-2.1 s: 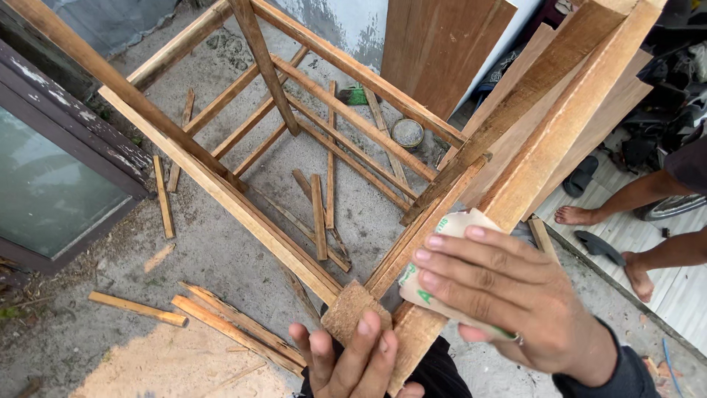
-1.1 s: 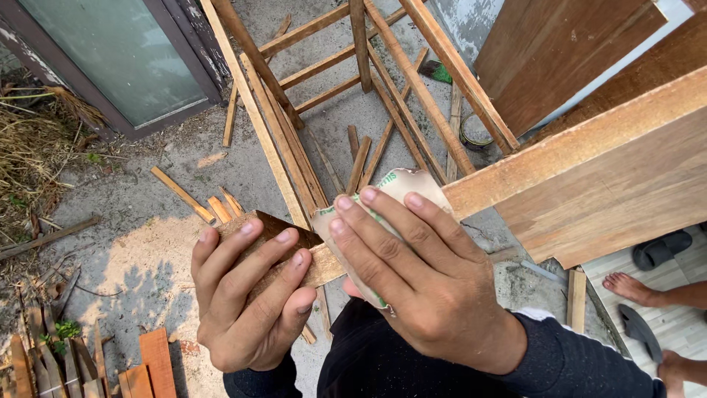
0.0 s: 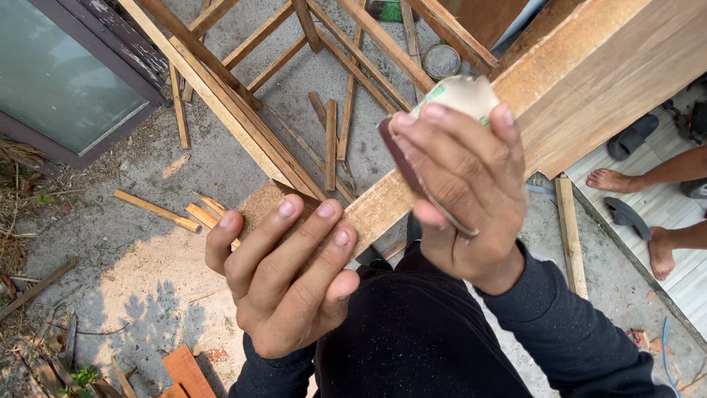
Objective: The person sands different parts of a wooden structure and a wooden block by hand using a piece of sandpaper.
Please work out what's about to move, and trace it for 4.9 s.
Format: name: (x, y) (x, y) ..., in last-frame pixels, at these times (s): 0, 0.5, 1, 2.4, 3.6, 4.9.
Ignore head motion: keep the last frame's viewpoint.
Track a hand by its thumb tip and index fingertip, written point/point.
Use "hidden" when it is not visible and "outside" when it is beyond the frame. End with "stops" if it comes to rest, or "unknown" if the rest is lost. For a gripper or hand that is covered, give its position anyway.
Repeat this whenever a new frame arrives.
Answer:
folded sandpaper with green print: (442, 144) (406, 201) (506, 135) (565, 80) outside (589, 29)
left hand: (361, 273)/(350, 236) (376, 294)/(368, 254) (419, 303)/(401, 256) (559, 201)/(500, 130) (562, 144)/(532, 100) (445, 202)/(395, 158)
right hand: (411, 218)/(387, 159) (395, 261)/(380, 201) (480, 181)/(468, 137) (548, 131)/(536, 85) (640, 60)/(631, 9) (579, 94)/(575, 31)

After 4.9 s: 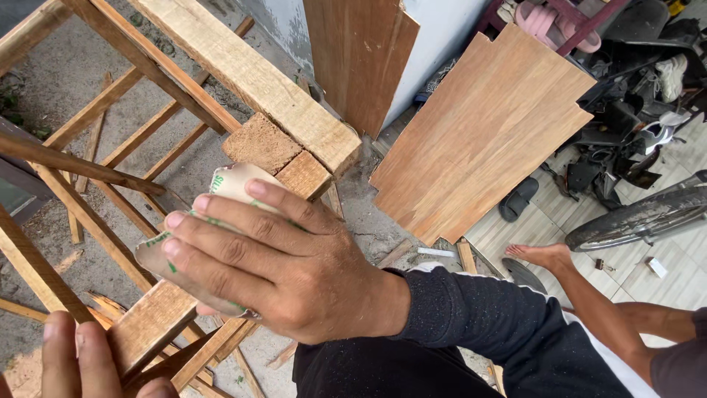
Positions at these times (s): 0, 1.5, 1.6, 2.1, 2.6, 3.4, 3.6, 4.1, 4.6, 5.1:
folded sandpaper with green print: (215, 234) (249, 223) (246, 226) (237, 222) (244, 256) (255, 288) (264, 272) (307, 234) (339, 161) (427, 97)
right hand: (196, 304)/(170, 254) (266, 297)/(214, 271) (271, 298)/(217, 274) (273, 280)/(212, 272) (260, 339)/(199, 304) (250, 349)/(214, 287) (254, 337)/(226, 270) (310, 311)/(259, 268) (387, 229)/(326, 210) (473, 125)/(410, 128)

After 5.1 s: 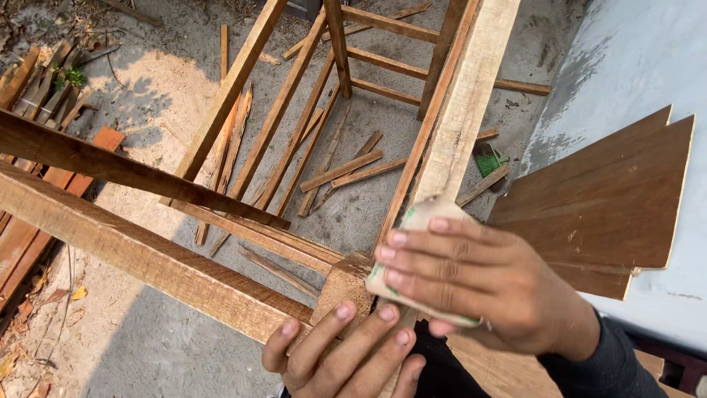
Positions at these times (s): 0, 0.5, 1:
folded sandpaper with green print: (425, 260) (411, 275) (406, 218)
left hand: (424, 360)/(407, 337) (421, 347)/(404, 324) (404, 317)/(400, 314)
right hand: (423, 306)/(395, 259) (398, 314)/(380, 272) (409, 256)/(381, 224)

